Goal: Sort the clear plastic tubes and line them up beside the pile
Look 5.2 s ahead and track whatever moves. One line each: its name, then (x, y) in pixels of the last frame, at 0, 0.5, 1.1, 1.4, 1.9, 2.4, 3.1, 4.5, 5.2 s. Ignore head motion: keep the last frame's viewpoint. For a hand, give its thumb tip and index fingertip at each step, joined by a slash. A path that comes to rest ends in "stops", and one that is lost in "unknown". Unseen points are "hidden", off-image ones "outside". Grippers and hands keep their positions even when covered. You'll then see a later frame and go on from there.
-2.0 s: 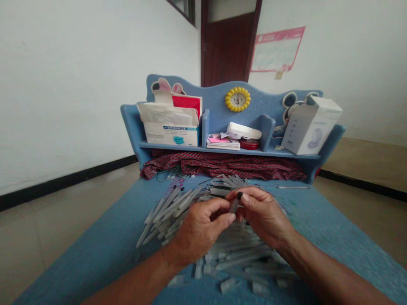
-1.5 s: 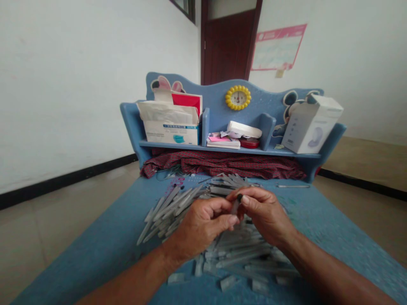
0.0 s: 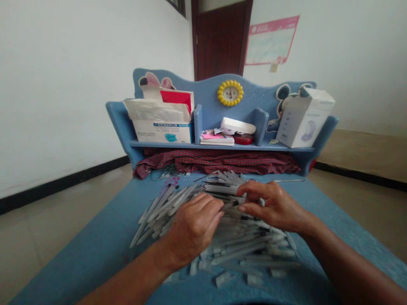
clear plastic pen tube with black end: (227, 206) (229, 205) (229, 204) (228, 203) (207, 190) (211, 191) (215, 196) (218, 196) (256, 207)
left hand: (221, 212)/(224, 214) (222, 211)/(225, 212) (221, 210)/(223, 214) (218, 208)/(221, 210) (210, 195)/(209, 191) (213, 191)/(212, 187) (213, 190)/(211, 187) (213, 189)/(210, 193) (219, 195)/(223, 209)
right hand: (238, 208)/(237, 205) (238, 206)/(241, 212) (232, 206)/(242, 219) (226, 199)/(238, 216) (266, 214)/(264, 216) (268, 220)/(265, 224) (244, 227)/(244, 232) (237, 213)/(239, 228) (249, 201)/(243, 204)

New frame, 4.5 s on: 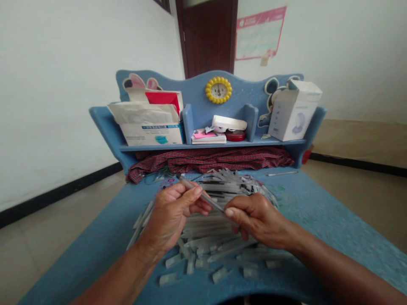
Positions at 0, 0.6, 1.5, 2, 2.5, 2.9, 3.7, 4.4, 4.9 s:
clear plastic pen tube with black end: (205, 197) (240, 205) hidden hidden (281, 178) stops
thin black pen refill: hidden hidden hidden hidden hidden (217, 195) (218, 194) (221, 194) (226, 192)
left hand: (203, 189)/(202, 194) (211, 195)/(216, 208) (196, 185)/(195, 196) (209, 215)/(210, 215) (211, 224)/(208, 224) (208, 212)/(207, 215) (191, 189)/(194, 190) (193, 193)/(196, 195) (197, 197)/(199, 201)
right hand: (229, 211)/(232, 226) (239, 199)/(234, 202) unknown

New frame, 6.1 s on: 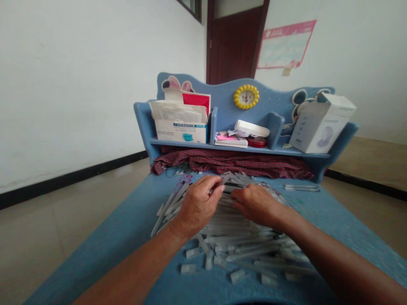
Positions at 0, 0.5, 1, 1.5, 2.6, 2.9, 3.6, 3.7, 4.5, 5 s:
clear plastic pen tube with black end: (218, 185) (223, 185) (227, 191) (226, 194) (235, 197) (236, 199) (239, 201) (240, 203) (242, 207) (244, 208)
left hand: (221, 187)/(223, 185) (227, 188)/(227, 186) (232, 193)/(231, 190) (232, 195)/(232, 193) (233, 200)/(237, 197) (234, 203)/(238, 202) (237, 208)/(239, 209) (238, 208)/(240, 209) (240, 212)/(243, 213) (239, 213)/(242, 216)
right hand: (235, 203)/(237, 203) (264, 207)/(264, 209) (288, 253)/(285, 259) (285, 252)/(283, 262) (258, 197)/(256, 195) (255, 198)/(249, 200) (255, 202)/(250, 205) (255, 202)/(250, 206) (254, 206)/(251, 208) (252, 203)/(260, 217)

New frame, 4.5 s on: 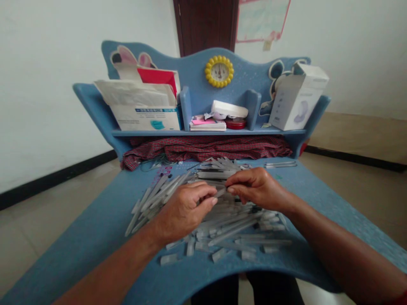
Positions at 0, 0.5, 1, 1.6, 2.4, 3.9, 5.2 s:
clear plastic pen tube with black end: (218, 194) (220, 195) (222, 196) (221, 195) (220, 197) (214, 190) (198, 181)
left hand: (215, 200)/(219, 201) (215, 201)/(219, 203) (215, 202)/(218, 205) (213, 202)/(217, 205) (213, 201)/(216, 203) (214, 192)/(212, 191) (198, 178)/(191, 176)
right hand: (229, 192)/(227, 194) (227, 189)/(237, 201) (229, 194)/(237, 200) (228, 193)/(235, 200) (226, 199)/(232, 204) (258, 261)/(253, 263) (246, 187)/(250, 184)

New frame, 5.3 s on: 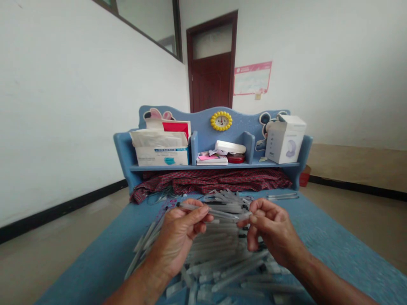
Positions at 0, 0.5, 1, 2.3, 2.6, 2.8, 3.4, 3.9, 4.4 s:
clear plastic pen tube with black end: (207, 211) (214, 216) (216, 219) hidden (274, 195) (277, 194) (286, 200) stops
clear plastic pen cap: (245, 217) (243, 224) (240, 231) hidden hidden hidden hidden hidden hidden
left hand: (210, 209)/(203, 207) (213, 212)/(209, 211) (219, 216)/(213, 217) unknown
right hand: (248, 218)/(253, 214) (239, 228)/(240, 234) (244, 237)/(243, 242) unknown

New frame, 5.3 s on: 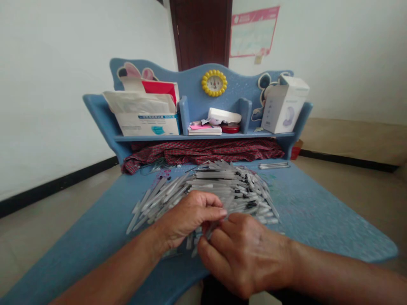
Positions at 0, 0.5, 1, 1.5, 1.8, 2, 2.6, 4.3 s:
clear plastic pen tube: (209, 229) (192, 174) (195, 178) (191, 176) (190, 178) (190, 179) (194, 179) (209, 191)
thin black pen refill: hidden hidden (216, 180) (218, 175) (225, 167) (225, 170) (224, 173) hidden
left hand: (229, 215)/(223, 219) (199, 173)/(199, 177) (201, 179)/(200, 178) (193, 179)/(196, 179) (190, 180)/(195, 177) (191, 180)/(197, 178) (193, 184)/(199, 183) (219, 194)/(218, 189)
right hand: (213, 255)/(214, 255) (244, 191)/(246, 195) (230, 184)/(231, 186) (237, 174)/(236, 179) (249, 165)/(251, 172) (248, 167)/(252, 174) (247, 169)/(250, 177) (267, 241)/(263, 242)

